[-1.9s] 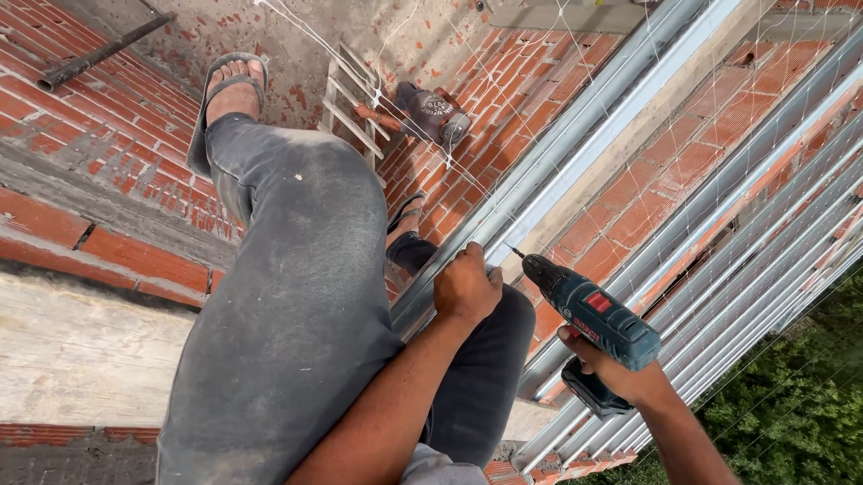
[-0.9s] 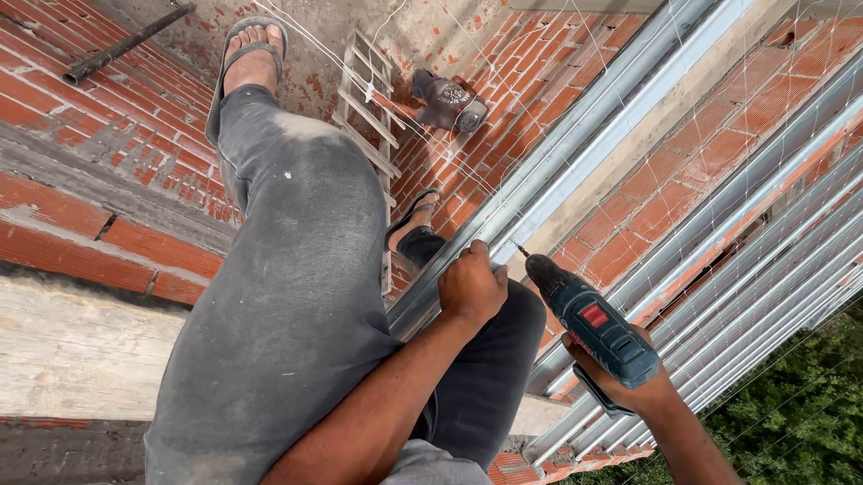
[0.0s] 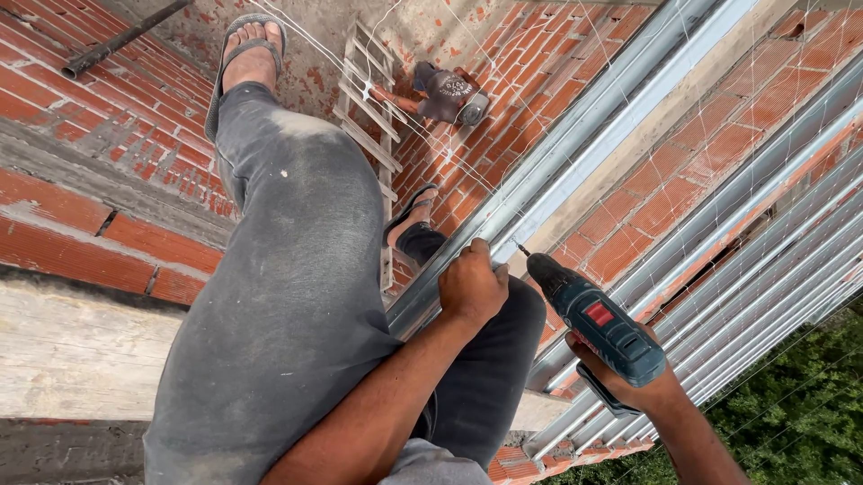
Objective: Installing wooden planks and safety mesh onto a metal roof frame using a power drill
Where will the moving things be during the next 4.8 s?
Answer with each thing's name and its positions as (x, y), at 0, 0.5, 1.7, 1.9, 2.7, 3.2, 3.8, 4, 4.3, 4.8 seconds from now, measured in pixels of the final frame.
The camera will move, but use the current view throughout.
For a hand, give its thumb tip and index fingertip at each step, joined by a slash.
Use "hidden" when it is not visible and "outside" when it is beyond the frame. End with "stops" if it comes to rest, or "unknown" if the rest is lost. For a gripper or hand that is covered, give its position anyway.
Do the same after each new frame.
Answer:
teal Bosch cordless drill: (604, 327) (605, 328) (604, 332) (602, 329) (586, 327) (577, 325) (583, 437) (560, 439) (558, 432) (557, 422)
left hand: (506, 271)/(485, 260) (506, 270)/(485, 258) (505, 272)/(485, 260) (505, 270)/(484, 259) (507, 272)/(484, 261) (495, 271)/(476, 254) (528, 231)/(500, 219) (500, 240)/(481, 227) (491, 229)/(472, 216) (493, 225)/(476, 214)
right hand: (570, 338)/(571, 330) (568, 338)/(570, 329) (567, 341)/(570, 328) (566, 340)/(569, 327) (559, 347)/(563, 330) (561, 347)/(574, 342) (558, 445)/(562, 439) (537, 448)/(539, 437) (534, 444)/(539, 427) (534, 436)/(537, 420)

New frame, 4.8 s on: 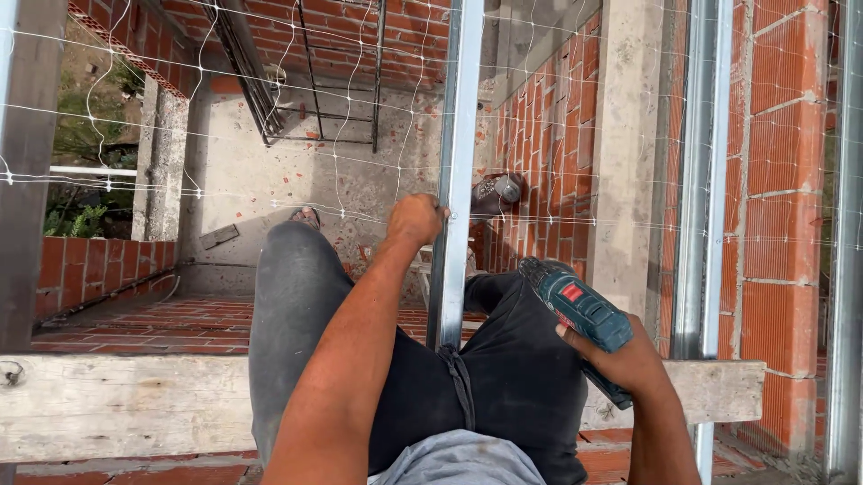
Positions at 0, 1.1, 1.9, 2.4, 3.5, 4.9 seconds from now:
teal Bosch cordless drill: (580, 309) (504, 206) (496, 198) (499, 189) (516, 173) (514, 184)
left hand: (444, 211)/(435, 215) (449, 197)/(443, 198) (449, 198)/(442, 196) (443, 196)/(445, 194) (434, 212)/(445, 202) (399, 176)/(427, 189)
right hand: (562, 330)/(568, 322) (498, 238)/(509, 241) (494, 225)/(516, 201) (492, 218)/(517, 197) (511, 209)/(528, 210) (508, 218)/(516, 216)

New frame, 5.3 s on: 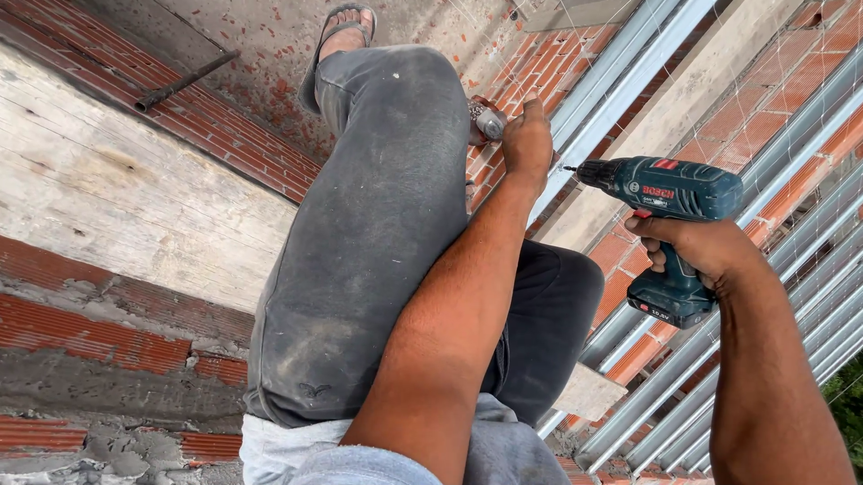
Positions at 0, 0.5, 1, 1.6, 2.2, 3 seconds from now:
teal Bosch cordless drill: (666, 197) (664, 201) (665, 201) (666, 199) (663, 204) (690, 268)
left hand: (529, 94)/(538, 137) (526, 105)/(545, 134) (530, 104)/(542, 138) (531, 102)/(541, 139) (531, 103)/(543, 134) (522, 94)/(526, 102)
right hand: (631, 228)/(643, 234) (629, 230)/(650, 243) (628, 228)/(653, 242) (629, 228)/(656, 243) (630, 231)/(652, 244) (646, 287)/(660, 300)

